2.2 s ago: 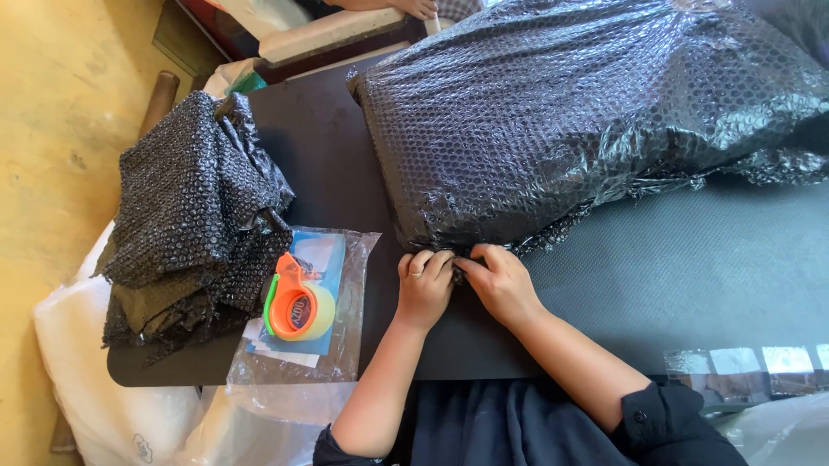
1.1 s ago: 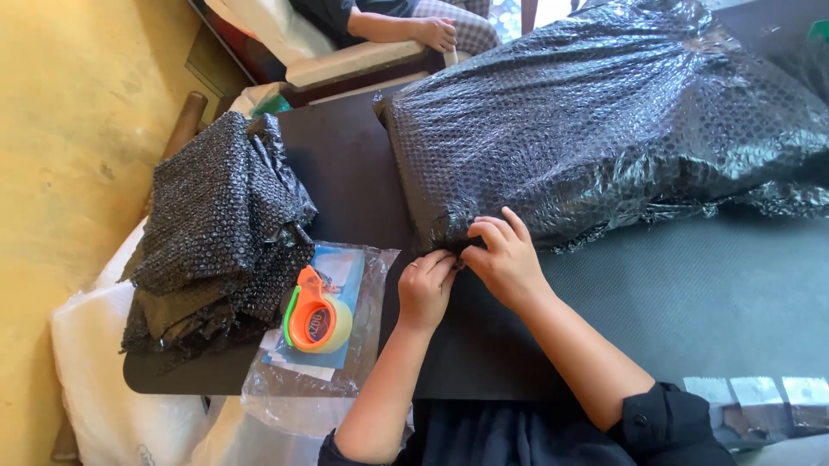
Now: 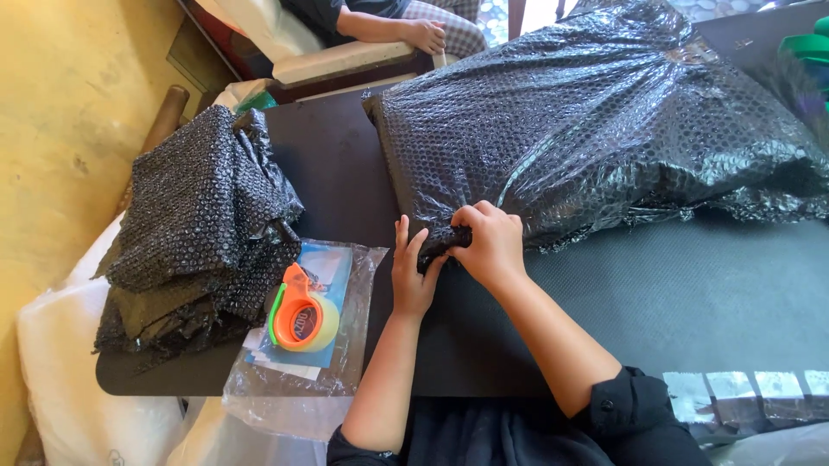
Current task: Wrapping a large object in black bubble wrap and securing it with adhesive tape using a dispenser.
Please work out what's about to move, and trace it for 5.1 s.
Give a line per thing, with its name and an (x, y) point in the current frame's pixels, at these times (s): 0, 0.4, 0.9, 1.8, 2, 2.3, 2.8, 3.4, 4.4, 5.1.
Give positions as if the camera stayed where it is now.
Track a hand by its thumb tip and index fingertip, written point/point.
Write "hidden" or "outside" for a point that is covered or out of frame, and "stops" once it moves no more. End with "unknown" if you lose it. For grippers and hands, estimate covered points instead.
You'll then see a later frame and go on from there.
large package in black bubble wrap: (589, 133) (593, 138) (591, 135) (562, 153) (559, 154) (558, 156) (568, 151) (582, 149) (546, 139) (559, 137)
strip of clear tape: (819, 388) (819, 388) (819, 388) (819, 388) (819, 388) (819, 388) outside (753, 350) (422, 229) (422, 225)
left hand: (444, 255)/(424, 229) (441, 253)/(424, 230) (437, 256)/(425, 234) (409, 252)/(398, 229) (412, 252)/(402, 230) (412, 253)/(400, 229) (415, 252)/(399, 229) (410, 251)/(399, 228) (420, 250)/(395, 224) (429, 249)/(394, 225)
right hand: (453, 253)/(457, 227) (464, 253)/(462, 242) (556, 330)/(554, 319) outside outside outside outside (736, 355)/(762, 351) (424, 237)/(441, 240) (432, 240)/(435, 210)

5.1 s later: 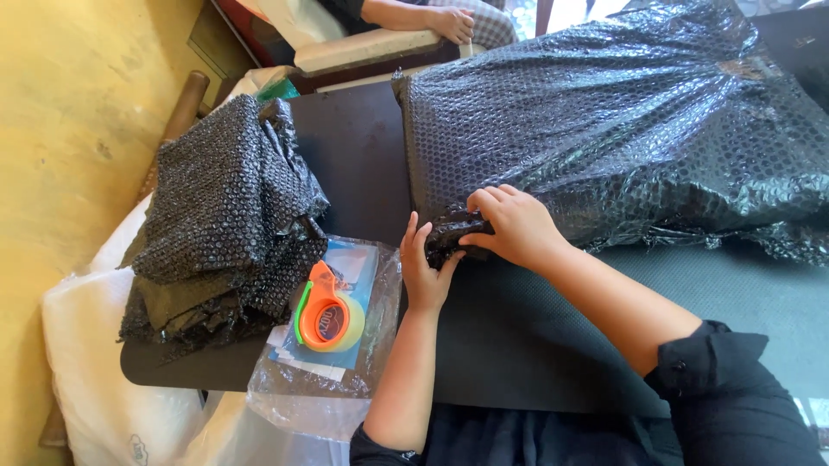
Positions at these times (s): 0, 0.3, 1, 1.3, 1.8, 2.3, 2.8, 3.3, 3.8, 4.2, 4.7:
large package in black bubble wrap: (615, 136) (607, 137) (606, 141) (604, 143) (584, 167) (590, 162) (586, 164) (579, 162) (584, 164) (587, 159) (589, 159)
strip of clear tape: (459, 225) (455, 231) (455, 224) (436, 214) (393, 189) (403, 180) (402, 174) (397, 168) (399, 168) (403, 167) (406, 167)
left hand: (463, 250)/(429, 223) (467, 254)/(428, 224) (467, 255)/(426, 228) (449, 246)/(406, 222) (514, 284)/(513, 270) (679, 325)/(704, 318) (669, 333)/(669, 330) (691, 333)/(672, 337) (693, 318)/(681, 326) (705, 339)/(681, 322) (667, 332)/(673, 312)
right hand: (469, 241)/(474, 211) (483, 264)/(467, 209) (664, 163)/(697, 122) (802, 176)/(818, 164) (814, 300)/(808, 292) (739, 332)/(762, 340) (710, 366)/(697, 336) (649, 365)/(656, 323) (677, 336)/(691, 318) (699, 323)/(709, 329) (701, 323)/(716, 329)

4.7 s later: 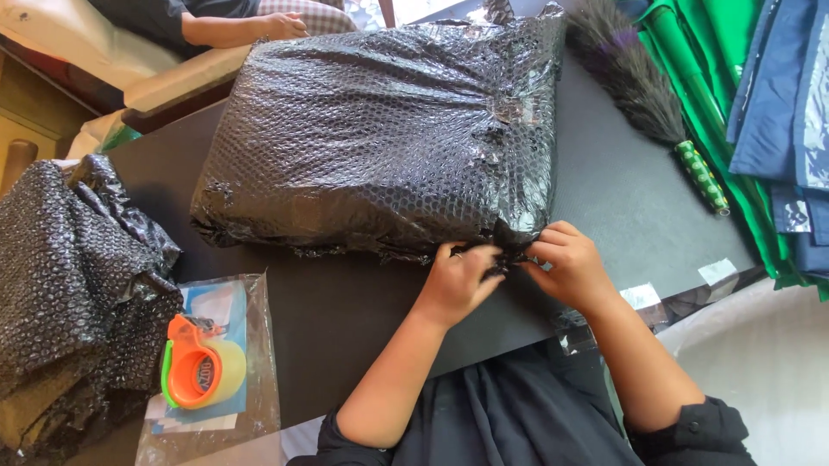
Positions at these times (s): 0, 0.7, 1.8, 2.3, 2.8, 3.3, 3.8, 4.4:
large package in black bubble wrap: (389, 140) (389, 139) (384, 143) (374, 144) (378, 150) (375, 150) (377, 148) (390, 144)
strip of clear tape: (216, 194) (215, 194) (214, 196) (199, 183) (199, 183) (199, 183) (199, 184) (220, 187)
left hand: (500, 274)/(496, 256) (521, 303)/(522, 273) (539, 292)/(522, 248) (517, 293)/(492, 258) (516, 294)/(493, 258) (502, 280)/(497, 259) (529, 300)/(500, 254) (542, 289)/(517, 240)
right hand: (521, 257)/(531, 259) (525, 243)/(542, 256) (543, 248)/(550, 233) (512, 273)/(516, 254) (512, 271)/(516, 256) (513, 267)/(519, 255) (523, 273)/(523, 251) (691, 302)/(680, 293)

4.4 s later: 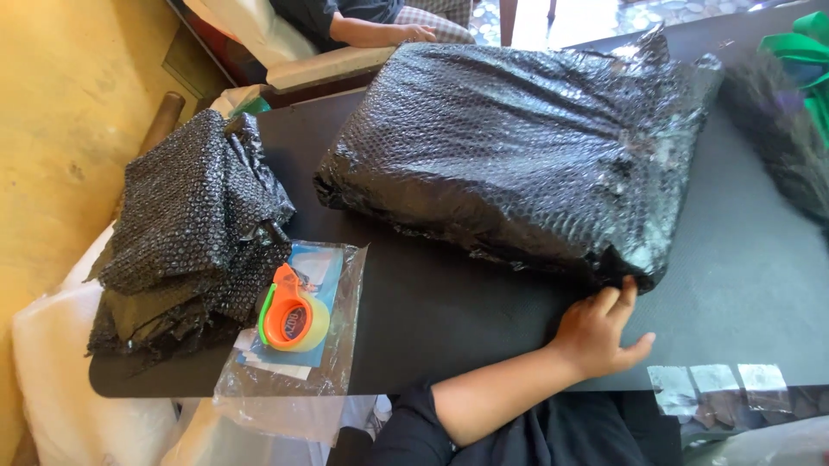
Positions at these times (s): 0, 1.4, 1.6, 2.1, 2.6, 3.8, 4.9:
large package in black bubble wrap: (521, 158) (522, 149) (524, 145) (511, 147) (503, 144) (499, 149) (511, 144)
strip of clear tape: hidden outside outside (821, 365) (612, 265) (634, 250) (642, 239)
left hand: (649, 337)/(631, 280) (680, 318)/(649, 269) (689, 320)/(646, 265) (694, 318)/(648, 264) (689, 315)/(663, 281) (695, 318)/(658, 296) (642, 316)/(615, 259)
right hand: (806, 407)/(793, 394) outside outside (824, 366)/(819, 363) (613, 288)/(615, 283) (637, 250)/(658, 224) (628, 251)/(649, 221)

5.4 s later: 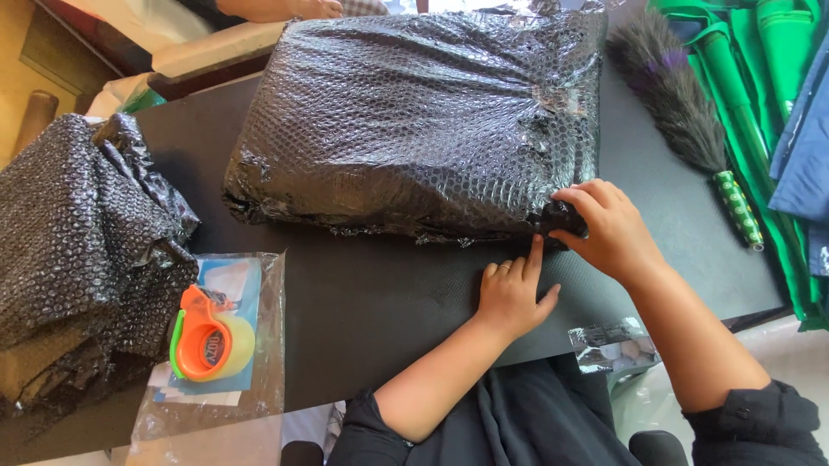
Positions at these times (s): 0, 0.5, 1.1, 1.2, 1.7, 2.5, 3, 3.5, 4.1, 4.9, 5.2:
large package in black bubble wrap: (425, 127) (430, 133) (420, 184) (418, 183) (417, 155) (413, 156) (390, 168) (385, 157) (436, 184) (448, 185) (449, 185)
strip of clear tape: (560, 217) (555, 214) (406, 328) (409, 330) hidden hidden hidden hidden hidden hidden hidden
left hand: (557, 286)/(541, 238) (545, 273)/(524, 223) (458, 366)/(387, 343) (465, 349)/(384, 328) (370, 320)/(338, 267) (416, 307)/(385, 235) (319, 299)/(239, 256) (278, 297)/(207, 275) (275, 305)/(232, 266) (417, 310)/(420, 311) (422, 322)/(423, 326)
right hand: (555, 231)/(554, 194) (552, 238)/(558, 197) (452, 342)/(428, 296) (497, 216)/(496, 185) (552, 196)/(575, 211) (501, 256)/(534, 265) (431, 307)/(415, 279) (544, 82)/(577, 47) (609, 206)/(638, 193) (471, 289)/(453, 277) (475, 290)/(454, 277)

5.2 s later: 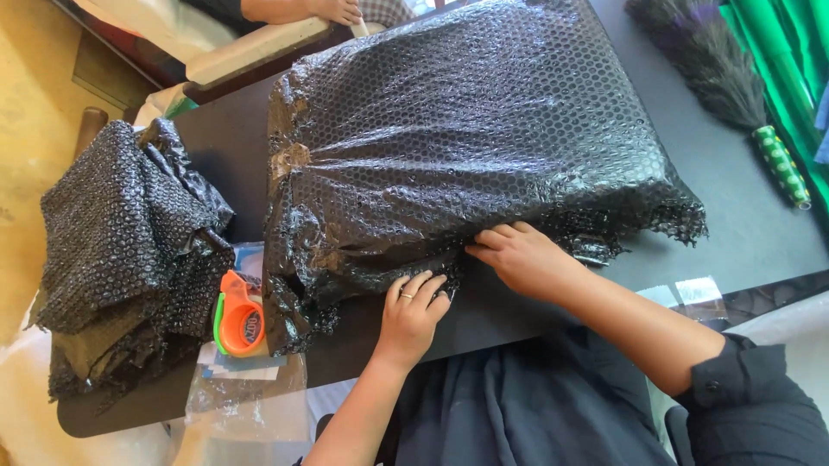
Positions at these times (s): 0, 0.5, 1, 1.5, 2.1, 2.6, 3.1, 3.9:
left hand: (443, 294)/(443, 299) (432, 248)/(433, 251) (428, 237)/(427, 228) (433, 237)/(404, 221) (424, 246)/(421, 227) (438, 242)/(425, 222) (416, 241)/(429, 220) (423, 248)/(428, 223)
right hand: (496, 264)/(474, 251) (477, 273)/(469, 243) (539, 265)/(535, 255) (435, 254)/(426, 216) (431, 217)/(428, 198) (561, 218)/(597, 134) (758, 321)/(756, 316) (721, 314)/(724, 314)

